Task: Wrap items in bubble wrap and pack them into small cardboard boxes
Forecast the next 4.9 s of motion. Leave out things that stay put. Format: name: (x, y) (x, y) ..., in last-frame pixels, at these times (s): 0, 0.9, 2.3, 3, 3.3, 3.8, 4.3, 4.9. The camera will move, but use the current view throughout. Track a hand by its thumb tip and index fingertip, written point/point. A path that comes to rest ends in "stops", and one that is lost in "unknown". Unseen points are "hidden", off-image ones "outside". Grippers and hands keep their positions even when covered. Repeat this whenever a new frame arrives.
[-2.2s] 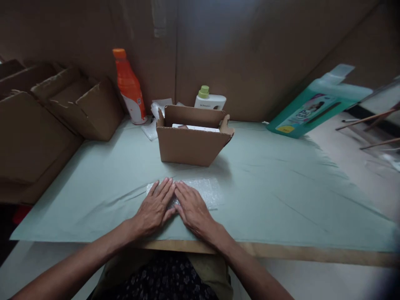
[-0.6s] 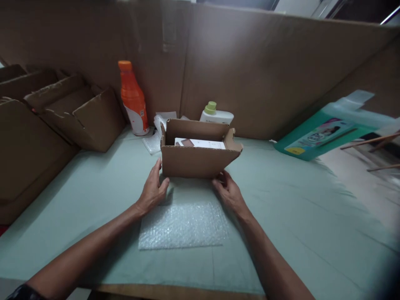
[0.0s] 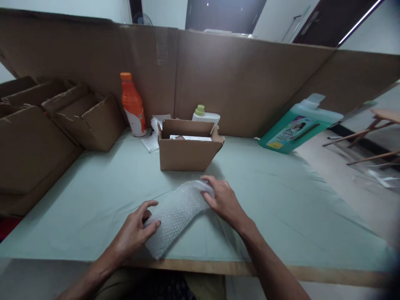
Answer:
bubble wrap sheet: (178, 212) (175, 220) (171, 221) (163, 223) (174, 232) (224, 149) (168, 138) (169, 138)
left hand: (159, 220)/(158, 207) (157, 237)/(156, 212) (166, 234)/(168, 218) (157, 226)/(149, 209) (169, 234)/(168, 217) (166, 151)/(166, 136) (165, 148)/(170, 146) (165, 146)/(170, 145)
right hand: (204, 191)/(199, 180) (178, 243)/(176, 222) (180, 236)/(174, 228) (173, 233)/(169, 222) (178, 245)/(177, 233) (224, 155)/(225, 146) (172, 134)/(169, 138) (170, 136)/(164, 134)

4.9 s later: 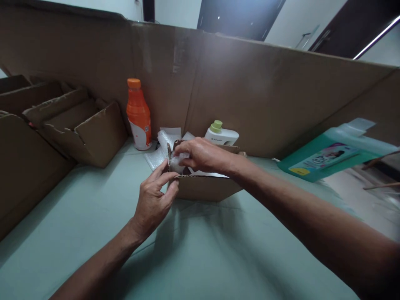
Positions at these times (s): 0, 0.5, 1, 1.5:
small cardboard box with a white carton inside: (208, 181) (204, 180) (203, 180) (200, 177)
left hand: (174, 179)/(180, 177) (174, 180)/(179, 175) (175, 178)/(179, 175) (179, 189)/(167, 165)
right hand: (181, 162)/(172, 158) (178, 168)/(174, 173) (181, 161)/(170, 163) (234, 194)/(239, 177)

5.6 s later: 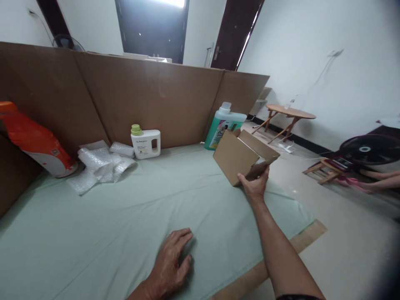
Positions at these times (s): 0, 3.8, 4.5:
small cardboard box with white and purple packs: hidden outside (100, 215)
left hand: (187, 255)/(193, 235) outside (40, 271)/(47, 245)

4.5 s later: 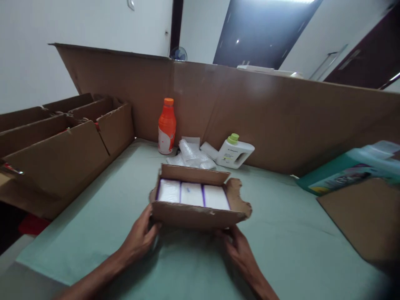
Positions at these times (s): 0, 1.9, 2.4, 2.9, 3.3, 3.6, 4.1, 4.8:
small cardboard box with white and purple packs: (195, 204) hidden (207, 185) (203, 185) (200, 185) (204, 184) (208, 182) (232, 194)
long bubble wrap strip: (209, 151) (226, 156) (255, 187) (248, 182) (248, 181) (278, 205) (278, 205) (321, 264)
right hand: (218, 229)/(216, 223) (239, 161)/(238, 163) (246, 192)/(247, 181) (257, 195)/(253, 190) (249, 179)/(250, 181) (282, 207)/(282, 199) (242, 207)/(243, 197) (345, 282)/(321, 271)

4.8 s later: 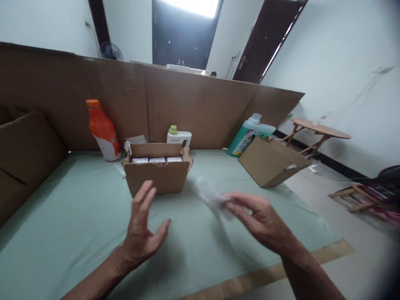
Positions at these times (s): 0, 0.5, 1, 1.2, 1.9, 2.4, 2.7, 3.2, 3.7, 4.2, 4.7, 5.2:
long bubble wrap strip: (212, 197) (224, 257) (166, 227) (166, 227) (171, 226) (170, 226) (174, 240) (162, 250) (158, 244) (159, 245) (160, 242) (155, 249)
left hand: (165, 215)/(153, 186) (176, 295)/(174, 293) (127, 215)/(124, 194) (138, 190)/(131, 173) (154, 242)/(155, 219) (122, 228)/(120, 218) (126, 233)/(127, 224) (155, 242)/(157, 231) (140, 237)/(141, 216) (143, 239)/(147, 216) (138, 248)/(142, 229) (145, 242)/(142, 240)
right hand: (227, 202)/(219, 202) (290, 224)/(275, 219) (212, 210)/(213, 199) (188, 189)/(191, 176) (164, 235)/(159, 217) (207, 215)/(209, 210) (215, 227)/(216, 216) (184, 244)/(184, 213) (179, 245)/(173, 237) (171, 245)/(165, 236) (182, 235)/(182, 231) (175, 233)/(179, 234)

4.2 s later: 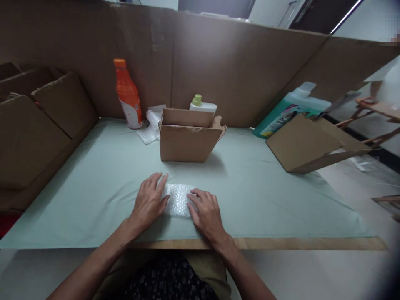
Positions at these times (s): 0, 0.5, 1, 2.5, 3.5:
small cardboard box with white and purple packs: (189, 137) (189, 137) (189, 137) (189, 137) (163, 139)
long bubble wrap strip: (178, 200) (178, 200) (175, 201) (195, 124) (165, 128)
left hand: (164, 195)/(168, 178) (160, 201)/(163, 188) (166, 196)/(163, 195) (176, 126)/(179, 129) (151, 159)/(143, 157)
right hand: (188, 203)/(183, 196) (198, 198)/(198, 196) (193, 194)/(196, 195) (212, 126)/(206, 126) (187, 157)/(193, 139)

